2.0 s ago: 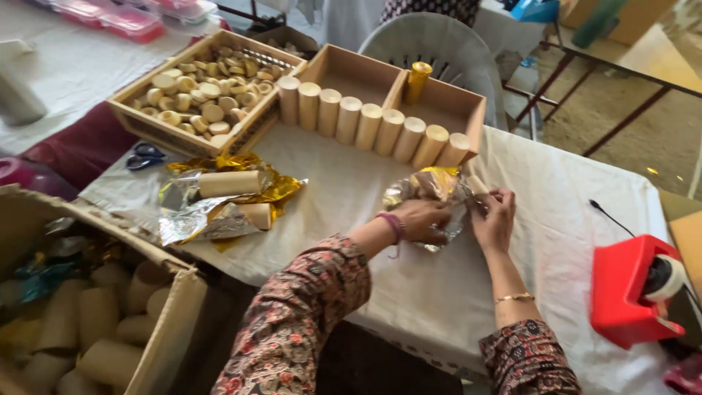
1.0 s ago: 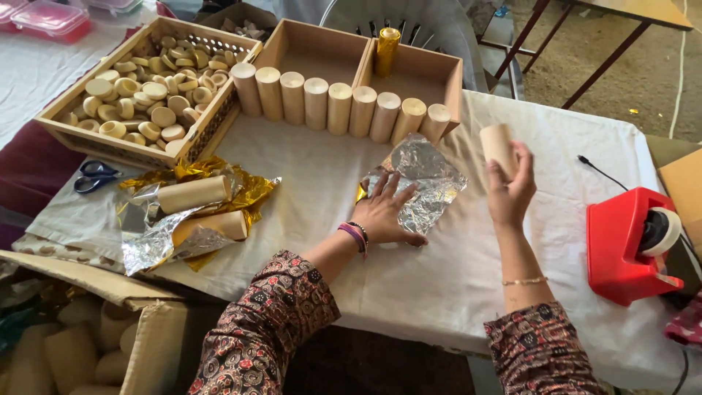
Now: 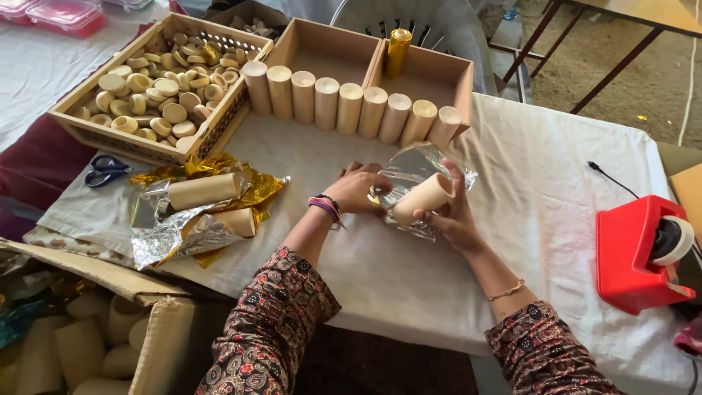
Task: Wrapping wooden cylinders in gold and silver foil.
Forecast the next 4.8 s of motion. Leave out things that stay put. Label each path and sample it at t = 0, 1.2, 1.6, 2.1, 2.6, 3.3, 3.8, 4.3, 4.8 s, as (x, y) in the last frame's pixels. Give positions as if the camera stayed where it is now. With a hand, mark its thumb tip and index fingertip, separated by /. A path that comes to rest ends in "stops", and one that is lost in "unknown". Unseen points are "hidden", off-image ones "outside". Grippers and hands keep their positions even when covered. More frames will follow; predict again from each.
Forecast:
hollow wooden cylinder: (423, 199) (392, 198) (393, 206) (394, 211) (394, 207) (390, 206) (400, 202) (397, 201) (390, 204)
gold and silver foil sheet: (422, 181) (422, 195) (417, 197) (408, 186) (401, 187) (397, 195) (408, 194) (409, 187) (398, 187)
left hand: (379, 210)/(388, 189) (348, 220)/(366, 211) (360, 220)/(361, 218) (366, 218)/(365, 212) (366, 208)/(369, 193) (365, 197)/(369, 188) (368, 192)/(376, 185) (372, 189)/(377, 187) (367, 193)/(372, 189)
right hand: (416, 216)/(434, 172) (399, 206)/(403, 186) (399, 215)/(404, 192) (402, 213)/(400, 198) (399, 233)/(398, 194) (410, 232)/(407, 194) (435, 217)/(429, 198) (470, 187)/(477, 179) (391, 218)/(400, 193)

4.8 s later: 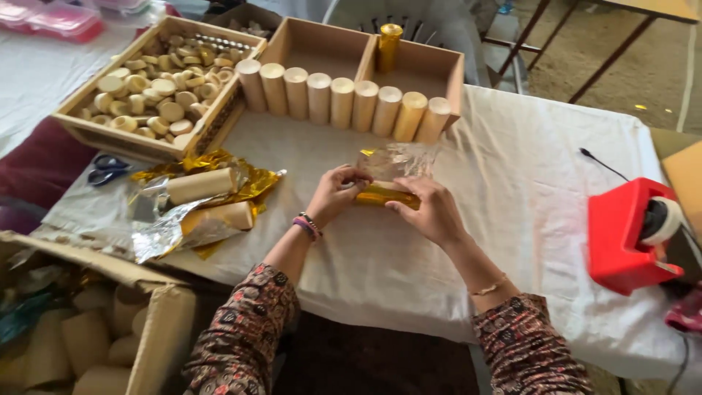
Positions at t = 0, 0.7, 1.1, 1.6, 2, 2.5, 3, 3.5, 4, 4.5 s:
gold and silver foil sheet: (395, 176) (394, 180) (400, 181) (392, 180) (390, 174) (386, 174) (380, 178) (385, 177) (398, 182) (396, 181)
left hand: (365, 183)/(369, 179) (366, 186)/(371, 178) (366, 182)/(370, 179) (360, 175)/(363, 173) (356, 169)/(361, 168) (357, 174)/(362, 169) (359, 169)/(366, 159) (355, 160)/(357, 144) (383, 173)/(381, 159) (376, 193)/(373, 173)
right hand: (388, 205)/(397, 181) (389, 181)/(395, 176) (425, 164)/(420, 177) (382, 196)/(380, 185) (382, 190)/(372, 174) (379, 200)/(372, 168) (379, 195)/(369, 171) (377, 179)/(365, 166) (377, 180)/(367, 175) (393, 162)/(387, 161)

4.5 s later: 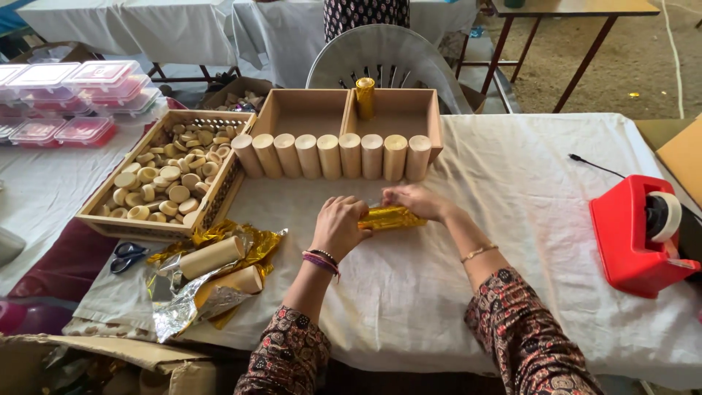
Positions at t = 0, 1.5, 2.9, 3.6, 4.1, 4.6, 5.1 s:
hollow wooden cylinder: (385, 218) (377, 199) (394, 201) (404, 208) (401, 214) (400, 215) (399, 222)
gold and silver foil sheet: (391, 217) (377, 199) (396, 198) (404, 207) (401, 207) (404, 203) (409, 204)
left hand: (372, 233)/(366, 215) (366, 213)/(366, 191) (392, 209)/(385, 208) (396, 226)/(391, 204) (385, 196)/(387, 188) (387, 192)/(387, 184) (386, 188)/(387, 181)
right hand: (385, 199)/(380, 199) (375, 188)/(374, 179) (401, 214)/(397, 188) (402, 221)/(396, 191) (403, 223)/(402, 199) (398, 220)/(397, 204) (398, 217)/(392, 203)

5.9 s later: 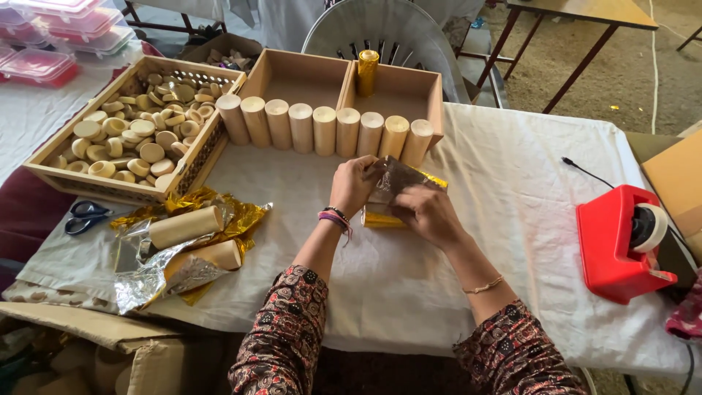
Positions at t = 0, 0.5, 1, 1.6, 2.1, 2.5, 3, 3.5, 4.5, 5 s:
hollow wooden cylinder: (391, 218) (389, 213) (392, 208) (393, 205) (394, 206) (397, 207) (403, 205) (399, 206) (397, 200) (395, 192)
gold and silver foil sheet: (399, 192) (399, 188) (405, 193) (402, 186) (402, 186) (407, 189) (412, 187) (409, 188) (400, 197) (398, 190)
left hand: (385, 168)/(380, 164) (384, 167)/(382, 162) (384, 177)/(386, 172) (374, 184)/(368, 187) (377, 197)/(375, 189) (379, 199)/(379, 191) (385, 199)/(382, 188) (381, 200)/(380, 188) (374, 194)/(381, 186) (373, 191)/(378, 182)
right hand: (394, 214)/(396, 208) (390, 218)/(384, 200) (391, 206)/(387, 191) (390, 202)/(404, 188) (392, 203)/(403, 187) outside outside/(505, 392) (427, 186)/(450, 151) (409, 205)/(401, 160) (401, 190)/(399, 184)

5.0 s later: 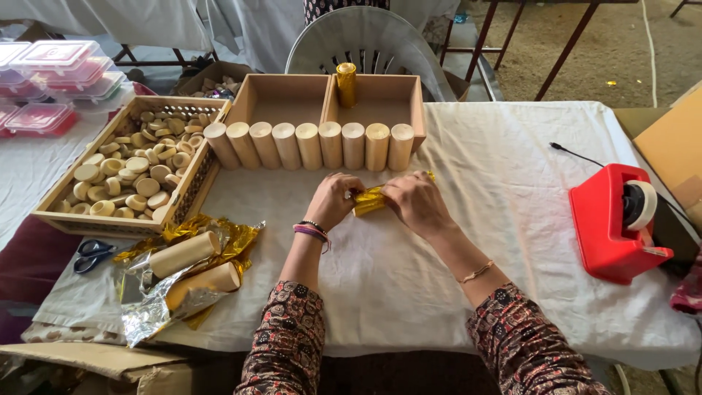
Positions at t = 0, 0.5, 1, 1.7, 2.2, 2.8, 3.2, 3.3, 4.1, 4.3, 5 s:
hollow wooden cylinder: (380, 199) (379, 195) (382, 191) (376, 188) (374, 181) (371, 182) (371, 182) (373, 183) (404, 156) (411, 159) (406, 155)
gold and silver foil sheet: (382, 196) (380, 194) (386, 188) (380, 186) (379, 179) (377, 180) (376, 181) (376, 182) (415, 147) (423, 149) (416, 143)
left hand: (359, 200)/(362, 191) (358, 201)/(360, 194) (358, 196)/(359, 193) (357, 188)/(358, 185) (359, 192)/(358, 182) (357, 183)/(350, 170) (360, 193)/(352, 175) (362, 197)/(354, 176) (392, 182)/(380, 158) (399, 187)/(390, 164) (399, 185)/(388, 167)
right hand: (384, 197)/(382, 191) (383, 198)/(383, 194) (413, 191)/(409, 189) (374, 189)/(368, 180) (374, 185)/(369, 176) (378, 184)/(374, 180) (378, 195)/(383, 189) (377, 200)/(388, 194) (401, 176)/(407, 150) (414, 167)/(409, 159) (400, 179)/(397, 160)

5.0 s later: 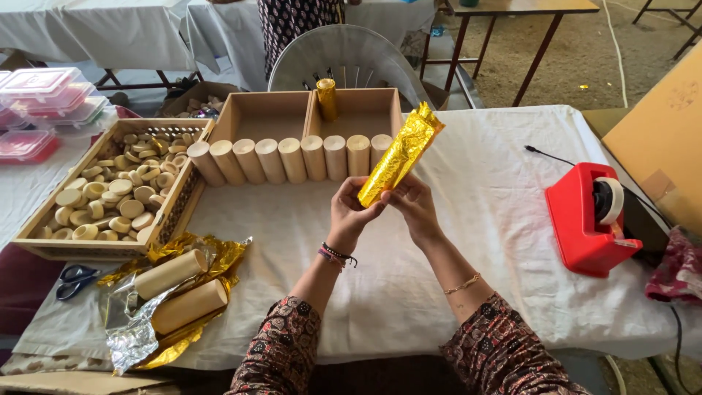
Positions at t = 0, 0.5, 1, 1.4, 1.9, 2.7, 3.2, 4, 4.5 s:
hollow wooden cylinder: (391, 169) (395, 167) (371, 182) (374, 187) (380, 199) stops
gold and silver foil sheet: (399, 157) (402, 155) (370, 179) (372, 185) (378, 197) stops
left hand: (385, 199)/(373, 181) (396, 197)/(372, 182) (373, 196)/(370, 173) (370, 195)/(368, 176) (361, 193)/(361, 185) (356, 192)/(353, 179) (354, 183)/(367, 184) (363, 189)/(370, 184) (371, 194)/(370, 187)
right hand: (385, 193)/(382, 174) (398, 178)/(381, 176) (373, 211)/(381, 184) (373, 210)/(382, 183) (373, 215)/(384, 189) (376, 216)/(383, 189) (375, 210)/(385, 184) stops

